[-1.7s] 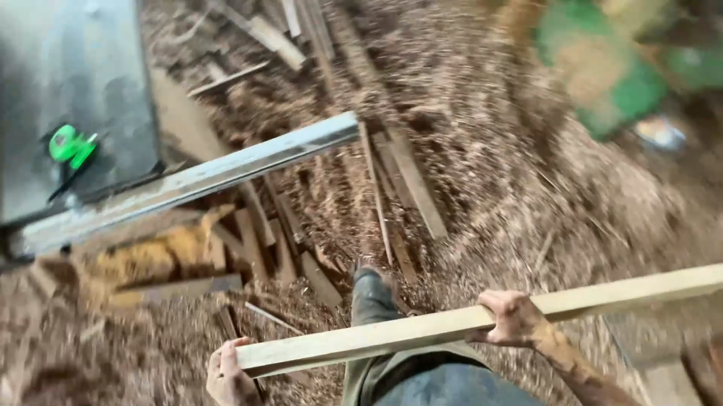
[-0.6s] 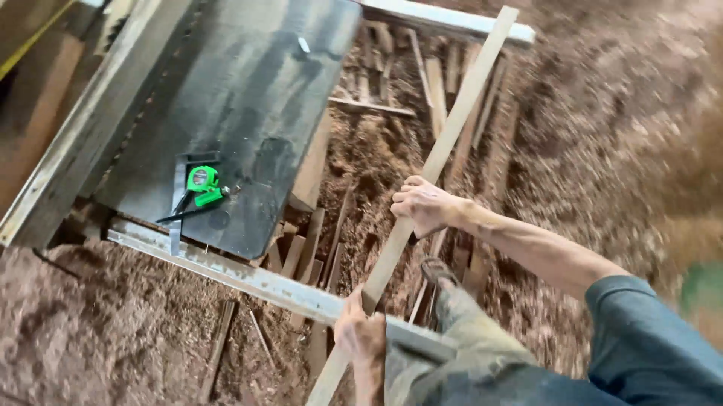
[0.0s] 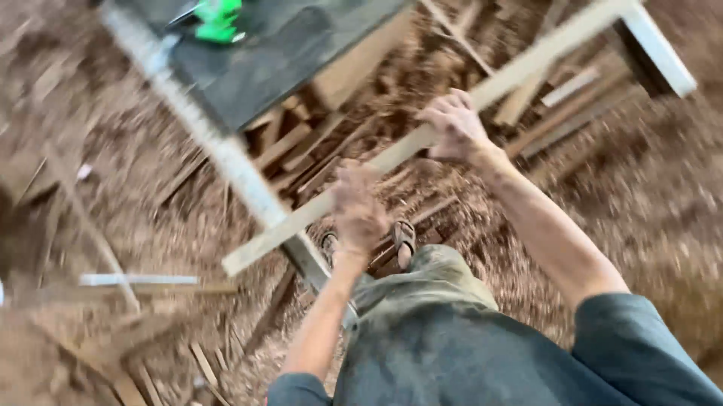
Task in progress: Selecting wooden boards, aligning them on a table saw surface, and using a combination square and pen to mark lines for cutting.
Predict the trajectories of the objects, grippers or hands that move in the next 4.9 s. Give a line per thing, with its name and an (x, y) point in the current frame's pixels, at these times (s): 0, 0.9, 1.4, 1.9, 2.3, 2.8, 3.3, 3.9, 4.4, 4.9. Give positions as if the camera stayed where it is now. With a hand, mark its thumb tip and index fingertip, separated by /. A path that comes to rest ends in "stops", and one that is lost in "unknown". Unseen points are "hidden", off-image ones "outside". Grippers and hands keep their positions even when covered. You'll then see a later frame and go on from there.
pale wooden board: (435, 130) (452, 119) (404, 121) (431, 101) (436, 95) (441, 113) (436, 120) (433, 112) (435, 96) (435, 96)
left hand: (380, 198)/(367, 178) (363, 204)/(365, 173) (327, 208)/(308, 187) (206, 299)/(224, 284) (202, 255)/(219, 262) (258, 280)/(232, 263) (252, 288)/(227, 266) (253, 275)/(245, 270) (335, 354)/(336, 354) outside/(244, 400)
right hand: (425, 146)/(415, 118) (460, 133)/(452, 140) (458, 248)/(462, 248) (485, 216)/(485, 227) (465, 73)/(466, 77) (486, 108)/(478, 121) (501, 98)/(505, 91) (476, 110)/(463, 106) (337, 227)/(332, 231) (296, 316)/(301, 309)

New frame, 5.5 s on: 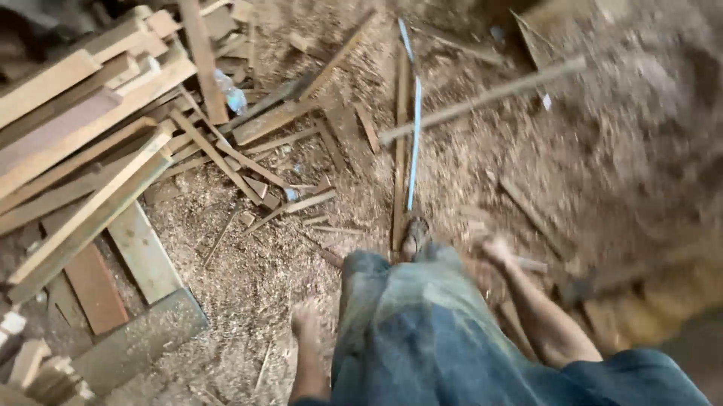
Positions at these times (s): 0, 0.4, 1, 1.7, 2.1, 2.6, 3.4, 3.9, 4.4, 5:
pale yellowish wooden board: hidden hidden outside outside outside outside outside outside outside (274, 35)
left hand: (319, 303)/(314, 304) (331, 232)/(332, 232) outside outside outside outside outside outside outside outside
right hand: (473, 245)/(476, 252) (438, 61)/(445, 61) (393, 8)/(401, 15) outside outside outside outside outside outside outside

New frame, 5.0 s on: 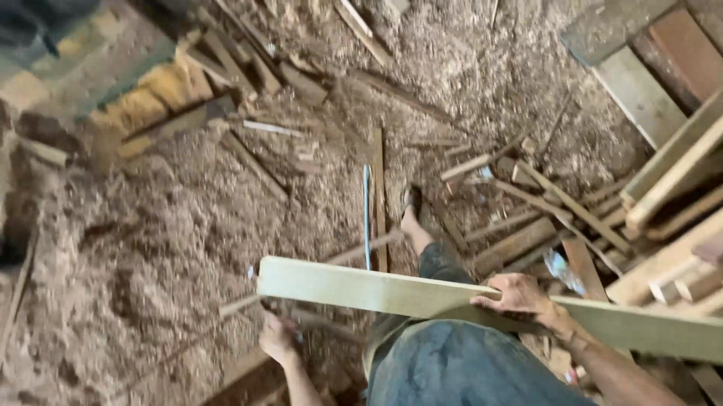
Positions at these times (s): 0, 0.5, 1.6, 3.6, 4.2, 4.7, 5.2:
pale yellowish wooden board: (514, 308) (467, 177) outside outside outside outside outside
left hand: (286, 312)/(271, 309) outside outside outside outside outside outside
right hand: (476, 301)/(500, 296) (486, 139)/(497, 155) outside outside outside outside outside

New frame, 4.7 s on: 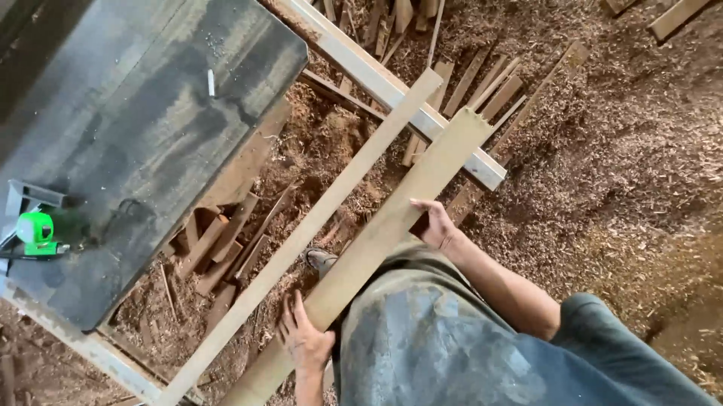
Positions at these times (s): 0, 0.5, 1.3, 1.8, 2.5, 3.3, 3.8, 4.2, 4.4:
pale yellowish wooden board: (356, 265) (359, 260) (355, 267) (349, 255) (309, 263) (354, 217) (347, 217) stops
left hand: (329, 324)/(298, 289) (322, 321)/(304, 312) (340, 314)/(315, 308) (322, 312)/(311, 288) (298, 289)/(273, 256) (298, 288)/(283, 253) (306, 285)/(262, 258) outside outside
right hand: (415, 227)/(414, 201) (486, 157)/(474, 160) (485, 102)/(483, 112) (486, 116)/(471, 107) (442, 99)/(450, 74) unknown

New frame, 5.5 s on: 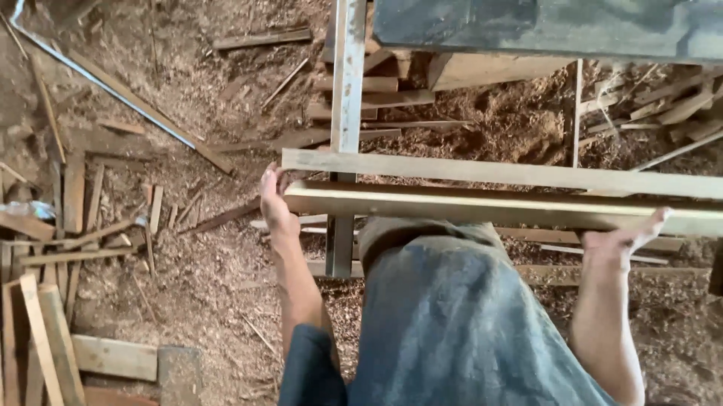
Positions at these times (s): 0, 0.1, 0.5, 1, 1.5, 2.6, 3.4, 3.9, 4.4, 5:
pale wooden board: (531, 175) (531, 175) (531, 175) (543, 171) (509, 192) (485, 177) (534, 153) (534, 153) (534, 153) (541, 157)
pale yellowish wooden board: (525, 210) (524, 197) (526, 192) (517, 253) (502, 281) (483, 199) (517, 172) (535, 173) (566, 168) (551, 172)
left hand: (270, 170)/(280, 163) (275, 165)/(278, 153) (286, 161)/(283, 154) (467, 183)/(470, 145) (480, 206)/(492, 176) (451, 216)/(482, 164) (300, 148)/(283, 139) (300, 149)/(285, 140) (333, 128)/(317, 120) (492, 169)/(505, 121)
right hand: (662, 189)/(644, 205) (665, 188)/(633, 202) (651, 195)/(609, 198) (670, 260)/(634, 260) (633, 305)/(642, 300) (654, 194)/(631, 191) outside/(719, 180) outside unknown

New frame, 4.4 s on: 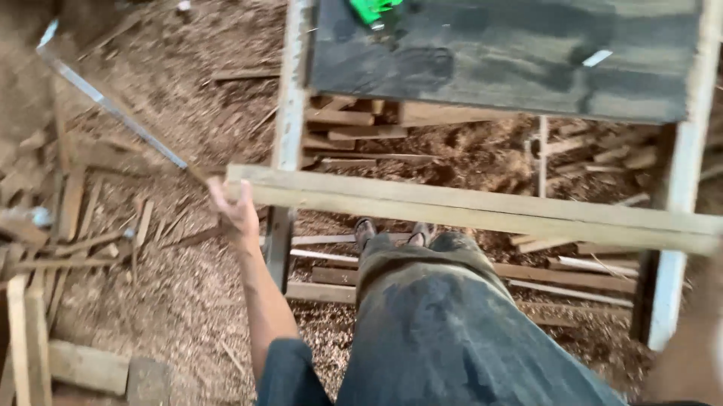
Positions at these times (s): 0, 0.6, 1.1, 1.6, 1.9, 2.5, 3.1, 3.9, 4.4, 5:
pale wooden board: (480, 203) (472, 206) (469, 90) (473, 64) (508, 48) stops
pale yellowish wooden board: (478, 221) (484, 219) (481, 94) (484, 66) (499, 51) (507, 80) (497, 101) (517, 91) (539, 136) outside
left hand: (251, 175)/(240, 167) (409, 217)/(417, 176) (409, 102)/(423, 50) (425, 74)/(437, 10) (460, 72)/(449, 20) (481, 95)/(501, 51) (452, 120)/(473, 96) (476, 103)/(494, 77) (506, 136)/(469, 140) outside

